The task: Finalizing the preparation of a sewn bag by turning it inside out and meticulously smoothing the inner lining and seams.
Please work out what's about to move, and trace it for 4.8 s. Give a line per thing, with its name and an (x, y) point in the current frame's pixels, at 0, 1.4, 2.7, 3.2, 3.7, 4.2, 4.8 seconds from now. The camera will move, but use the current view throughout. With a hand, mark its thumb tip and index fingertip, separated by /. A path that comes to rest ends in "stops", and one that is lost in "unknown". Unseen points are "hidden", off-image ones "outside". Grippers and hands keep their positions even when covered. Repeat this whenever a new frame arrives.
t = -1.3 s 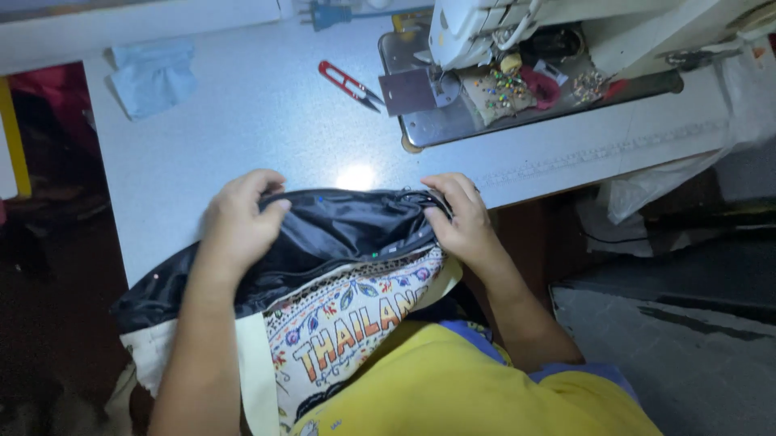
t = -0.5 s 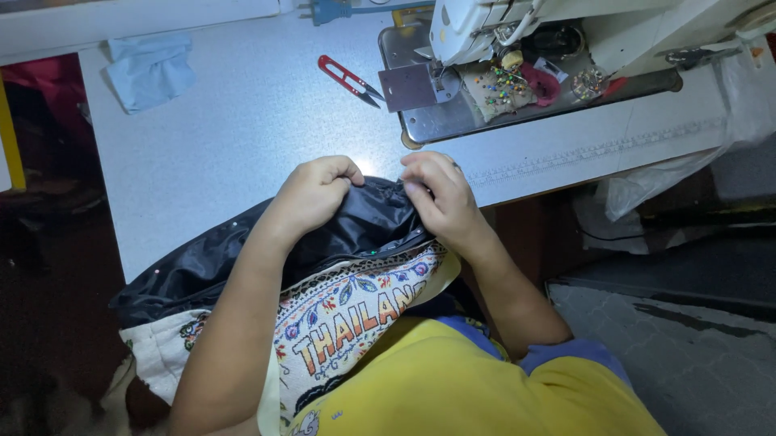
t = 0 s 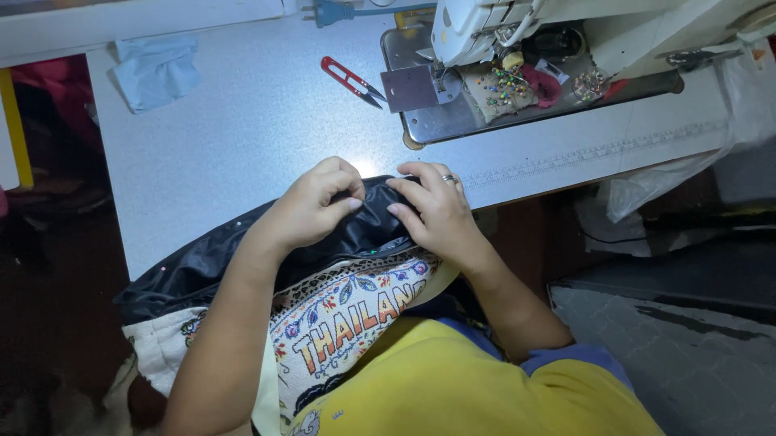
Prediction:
left hand: (359, 202)/(361, 201) (367, 191)/(366, 192) (370, 197)/(368, 197) (379, 199)/(384, 177) (381, 195)/(381, 189) (381, 195)/(383, 194) (388, 188)/(385, 185)
right hand: (391, 206)/(390, 187) (384, 198)/(390, 199) (408, 194)/(407, 190) (416, 181)/(423, 187) (420, 183)/(412, 176) (403, 188)/(402, 188) (397, 189)/(403, 189)

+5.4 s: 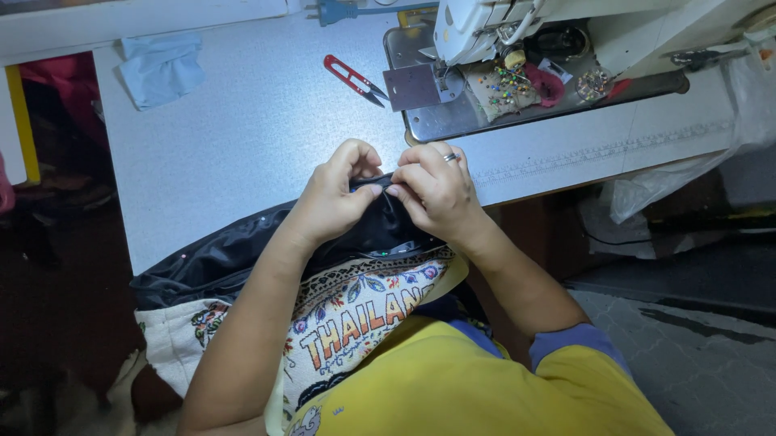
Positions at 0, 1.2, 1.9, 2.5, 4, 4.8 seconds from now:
left hand: (374, 188)/(378, 164) (380, 189)/(378, 165) (390, 196)/(380, 163) (378, 189)/(377, 161) (381, 191)/(383, 163) (364, 196)/(365, 161)
right hand: (390, 184)/(396, 184) (392, 184)/(399, 186) (392, 178)/(402, 185) (409, 189)/(406, 178) (414, 178)/(413, 173) (392, 177)/(393, 176)

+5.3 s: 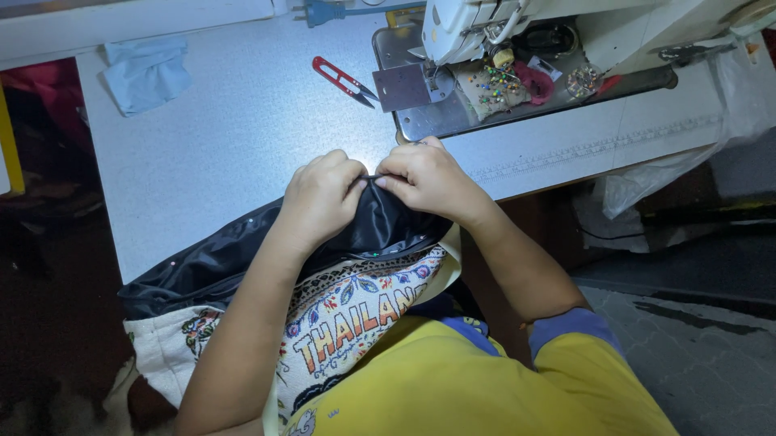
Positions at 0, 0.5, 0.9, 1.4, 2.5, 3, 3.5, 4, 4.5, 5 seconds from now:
left hand: (362, 183)/(364, 178) (368, 183)/(369, 180) (358, 196)/(366, 204) (374, 220)/(374, 221) (362, 184)/(361, 159) (366, 179)/(358, 157) stops
right hand: (379, 182)/(379, 177) (380, 182)/(378, 176) (406, 199)/(402, 184) (417, 214)/(408, 206) (382, 181)/(380, 175) (407, 172)/(399, 154) (614, 80)/(603, 79) (597, 86)/(604, 86) (624, 66)/(607, 71) (603, 74)/(600, 68)

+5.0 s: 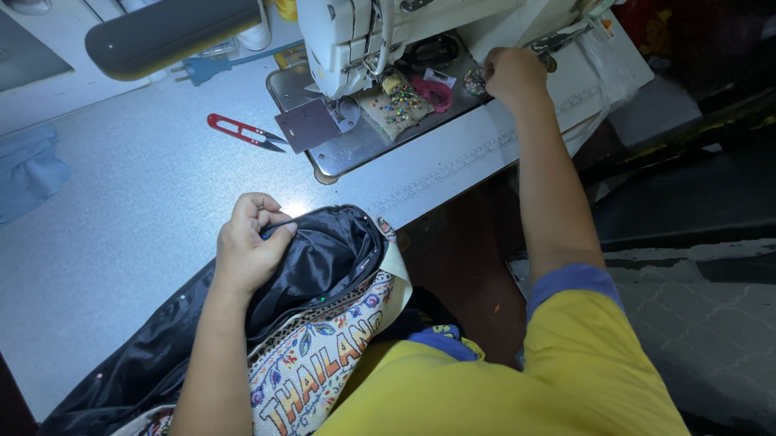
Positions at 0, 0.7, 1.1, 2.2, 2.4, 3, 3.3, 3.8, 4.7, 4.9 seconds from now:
orange-headed sewing pin: hidden hidden hidden hidden hidden hidden hidden (402, 169) (393, 178) (339, 235)
left hand: (290, 228)/(277, 210) (288, 228)/(277, 212) (288, 227)/(277, 213) (289, 227)/(278, 217) (288, 227)/(277, 217) (288, 227)/(278, 218) (288, 228)/(278, 218) (287, 232)/(276, 218) (291, 236)/(279, 213) (296, 240)/(287, 222)
right hand: (492, 75)/(489, 70) (481, 75)/(480, 70) (485, 81)/(480, 73) (503, 84)/(489, 78) (506, 86)/(497, 77) (507, 89)/(505, 73) (507, 88)/(507, 74) (413, 166)/(412, 166) (383, 178)/(381, 181) (347, 223)/(345, 227)

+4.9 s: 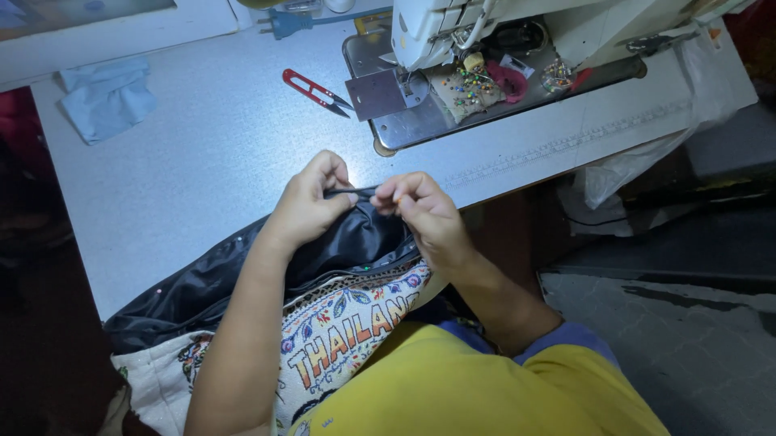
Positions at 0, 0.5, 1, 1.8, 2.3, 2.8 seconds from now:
orange-headed sewing pin: (395, 202) (402, 191) (387, 192) (368, 196) (365, 191) hidden
left hand: (350, 201)/(345, 182) (354, 198)/(362, 186) (353, 198)/(359, 185) (350, 204)/(357, 188) (352, 202)/(358, 188) (347, 206)/(352, 181)
right hand: (406, 191)/(402, 196) (414, 185)/(410, 187) (398, 188)/(394, 190) (375, 190)/(369, 194) (372, 186)/(369, 190) (369, 200)/(369, 203)

